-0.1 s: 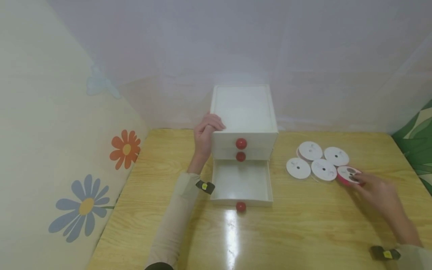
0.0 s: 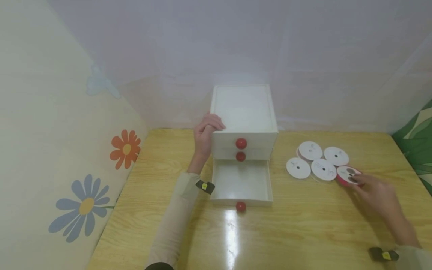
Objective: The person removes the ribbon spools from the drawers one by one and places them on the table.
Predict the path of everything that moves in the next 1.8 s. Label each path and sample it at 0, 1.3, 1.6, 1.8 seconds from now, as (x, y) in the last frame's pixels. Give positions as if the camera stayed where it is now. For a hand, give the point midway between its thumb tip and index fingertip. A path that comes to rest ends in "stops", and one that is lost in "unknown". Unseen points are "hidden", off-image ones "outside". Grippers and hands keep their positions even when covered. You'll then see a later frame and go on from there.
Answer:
right hand: (345, 182) (341, 186) (341, 181) (336, 177)

